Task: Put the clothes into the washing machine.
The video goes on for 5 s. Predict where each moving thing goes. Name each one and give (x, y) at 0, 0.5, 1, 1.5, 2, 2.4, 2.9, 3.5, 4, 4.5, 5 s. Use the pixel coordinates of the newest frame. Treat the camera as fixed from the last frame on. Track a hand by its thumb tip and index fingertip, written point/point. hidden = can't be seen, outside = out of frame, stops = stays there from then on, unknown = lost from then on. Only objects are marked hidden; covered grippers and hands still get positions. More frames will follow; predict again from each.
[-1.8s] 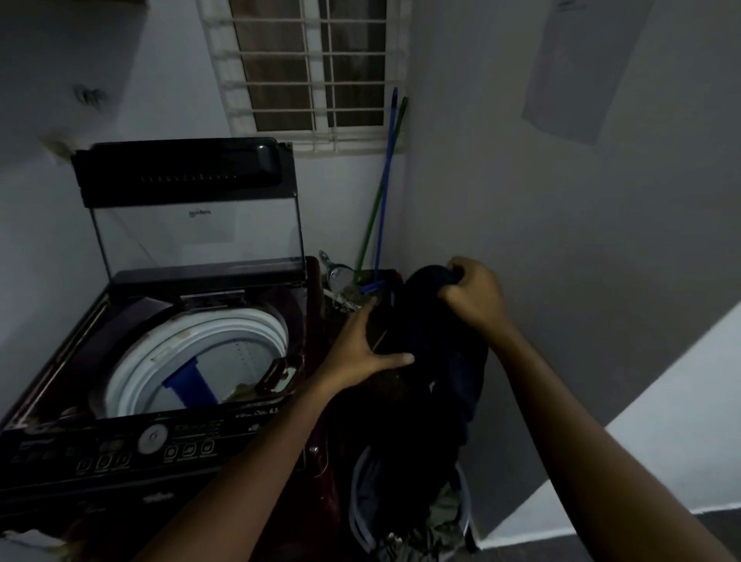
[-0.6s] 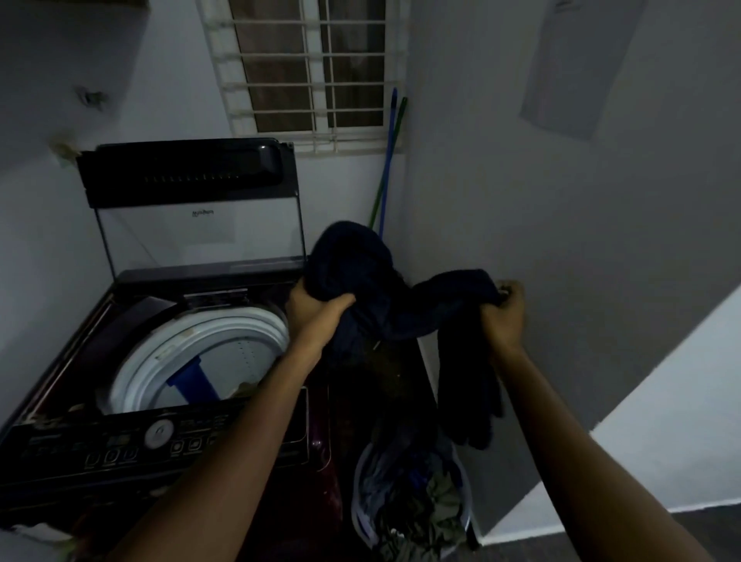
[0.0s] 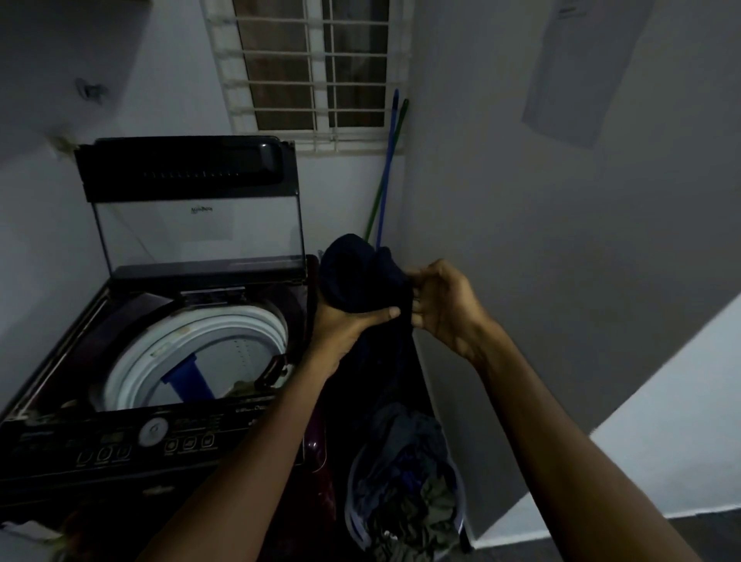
dark navy garment: (370, 304) (344, 285) (289, 281) (225, 292) (218, 319) (225, 343) (234, 387) stops
left hand: (399, 310)/(370, 281) (330, 269)/(324, 262) (269, 287)/(253, 275) (207, 293)/(193, 281) (202, 305)/(184, 296) (207, 325)/(199, 313) (196, 346)/(196, 330) (250, 361)/(250, 342) (352, 415)/(348, 387) (397, 437)/(395, 413) (416, 492)/(405, 465)
right hand: (419, 272)/(387, 274) (377, 354)/(388, 312) (347, 284)/(342, 268) (241, 283)/(230, 263) (232, 302)/(223, 286) (223, 319)/(228, 309) (240, 349)/(241, 345) (283, 354)/(277, 340) (389, 411)/(383, 394) (427, 446)/(423, 429) (451, 503)/(439, 485)

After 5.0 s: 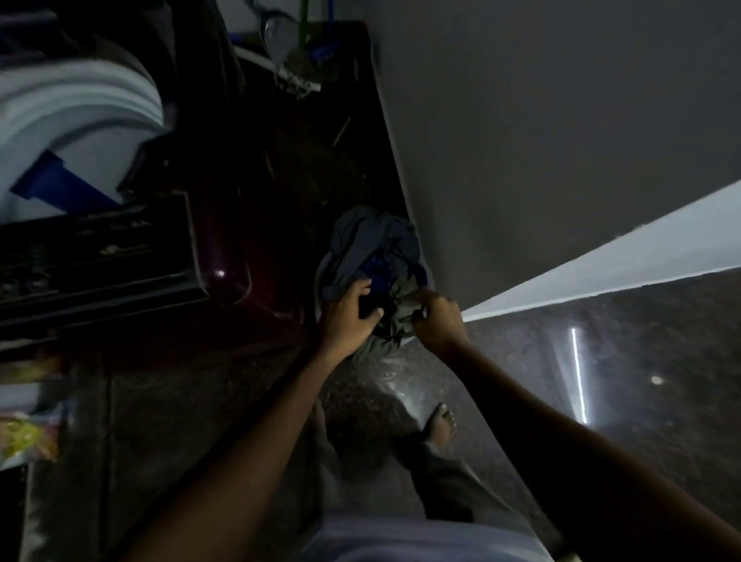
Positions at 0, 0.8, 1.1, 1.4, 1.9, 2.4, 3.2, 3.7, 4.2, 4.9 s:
olive green garment: (397, 315) (381, 314) (376, 306) (389, 245) (403, 179) (441, 185) (345, 155) (291, 109) (125, 106) (143, 196)
left hand: (381, 308)/(368, 280) (345, 339)/(345, 327) (374, 344)/(356, 303) (407, 296)/(379, 235) (408, 128)/(413, 104) (344, 191)/(279, 141) (297, 60)/(319, 59) (181, 55)/(165, 4) outside (121, 114)/(134, 107)
right hand: (420, 316)/(408, 298) (381, 329)/(381, 329) (398, 295)/(394, 296) (409, 225)/(398, 222) (425, 232)/(454, 159) (459, 144)/(481, 116) (403, 181)/(403, 154) (207, 36)/outside outside (232, 114)/(220, 103)

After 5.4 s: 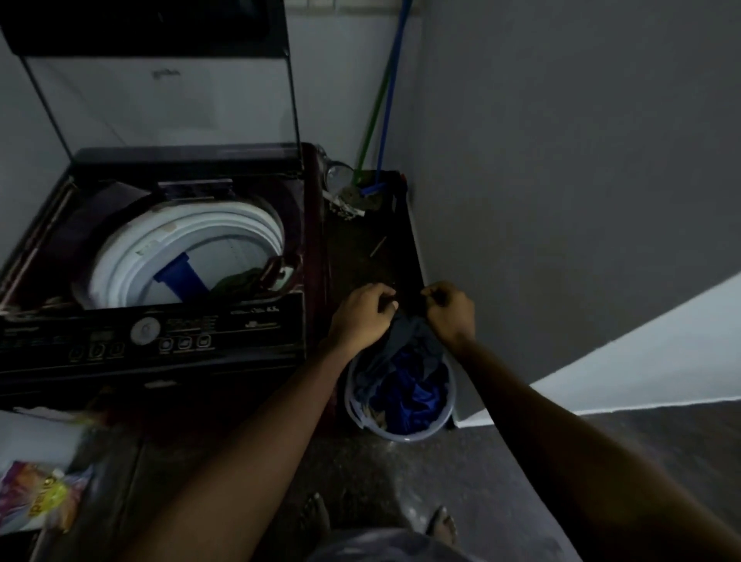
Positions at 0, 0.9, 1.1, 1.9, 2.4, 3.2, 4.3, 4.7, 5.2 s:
blue-grey striped pants: (399, 345) (399, 337) (398, 340) (415, 366) (442, 300) (447, 276) (416, 288) (448, 215) (480, 249)
left hand: (395, 299)/(394, 292) (386, 373)/(371, 353) (374, 368)/(370, 361) (425, 295)/(418, 305) (469, 317)/(400, 257) (372, 273)/(370, 274) (432, 190)/(436, 189) (461, 72)/(484, 69) (463, 246)/(424, 163)
right hand: (433, 301)/(423, 294) (432, 367)/(428, 364) (430, 372)/(424, 367) (450, 331)/(446, 331) (490, 235)/(496, 194) (527, 204)/(537, 164) (465, 251)/(446, 214) (425, 263)/(429, 244) (481, 134)/(483, 113)

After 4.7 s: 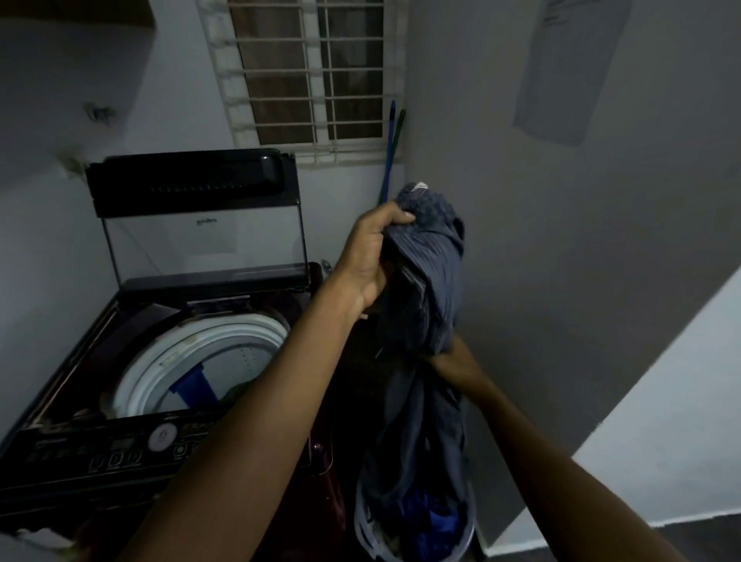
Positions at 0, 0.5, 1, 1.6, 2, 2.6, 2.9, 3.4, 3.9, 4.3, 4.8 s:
blue-grey striped pants: (423, 313) (454, 339) (405, 288) (406, 304) (390, 310) (338, 293) (289, 301) (240, 311) (193, 306) (193, 354) (211, 394)
left hand: (411, 221)/(424, 220) (437, 337)/(402, 274) (400, 257)/(389, 249) (380, 285)/(374, 276) (402, 319)/(394, 285) (332, 283)/(325, 265) (300, 304)/(280, 261) (232, 283)/(233, 273) (192, 276)/(193, 270) (199, 325)/(204, 320) (201, 373)/(210, 355)
right hand: (412, 354)/(415, 338) (439, 253)/(437, 240) (435, 359)/(454, 289) (483, 289)/(478, 279) (406, 317)/(385, 270) (372, 284)/(386, 272) (310, 292)/(316, 276) (255, 303)/(278, 290) (218, 301)/(218, 304) (214, 347)/(226, 342) (236, 365)/(246, 354)

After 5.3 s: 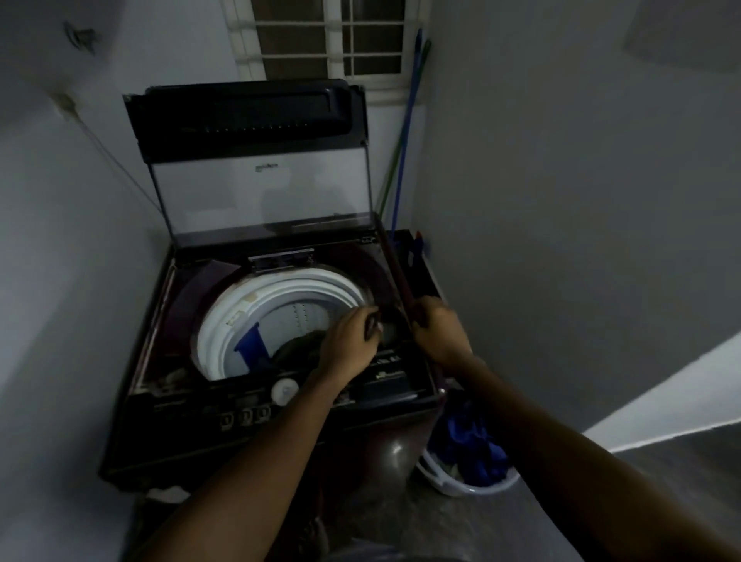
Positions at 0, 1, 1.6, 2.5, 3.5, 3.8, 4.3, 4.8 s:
royal blue satin garment: (469, 446) (469, 446) (469, 446) (491, 428) (520, 364) (526, 343) (506, 290) (537, 330)
left hand: (379, 325)/(376, 308) (509, 381)/(502, 359) (501, 414)/(490, 401) (499, 382)/(497, 382) (544, 324)/(521, 286) (542, 278)/(525, 266) (553, 208)/(557, 212) (591, 321)/(566, 277)
right hand: (416, 322)/(412, 312) (542, 389)/(535, 378) (541, 410)/(535, 404) (524, 432)/(527, 413) (583, 291)/(572, 294) (566, 248)/(557, 247) (543, 322)/(539, 320) (581, 239)/(561, 234)

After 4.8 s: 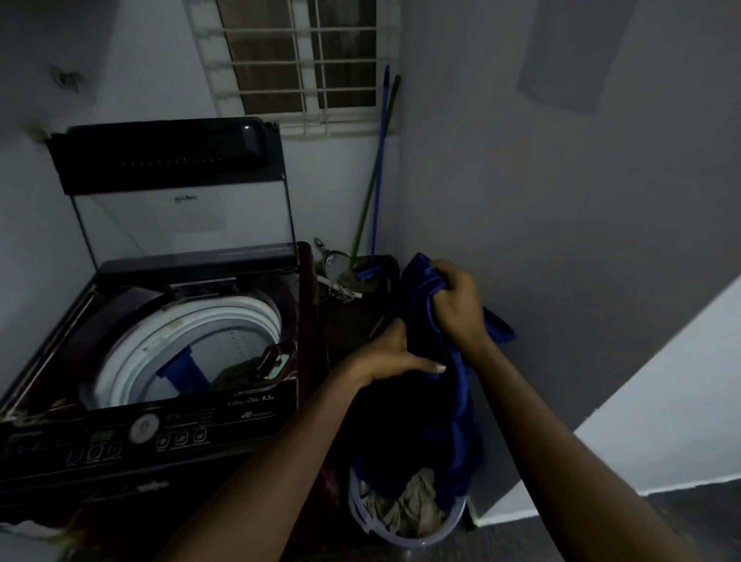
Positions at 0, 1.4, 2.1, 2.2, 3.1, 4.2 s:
royal blue satin garment: (431, 371) (420, 334) (394, 312) (394, 309) (392, 319) (313, 298)
left hand: (444, 368)/(433, 318) (408, 340)/(395, 294) (393, 286)/(370, 278) (389, 278)/(371, 270) (383, 317)/(356, 279) (259, 285)/(257, 276)
right hand: (432, 280)/(414, 275) (425, 289)/(418, 273) (442, 353)/(452, 302) (420, 393)/(440, 333) (399, 292)/(381, 273) (369, 331)/(365, 322)

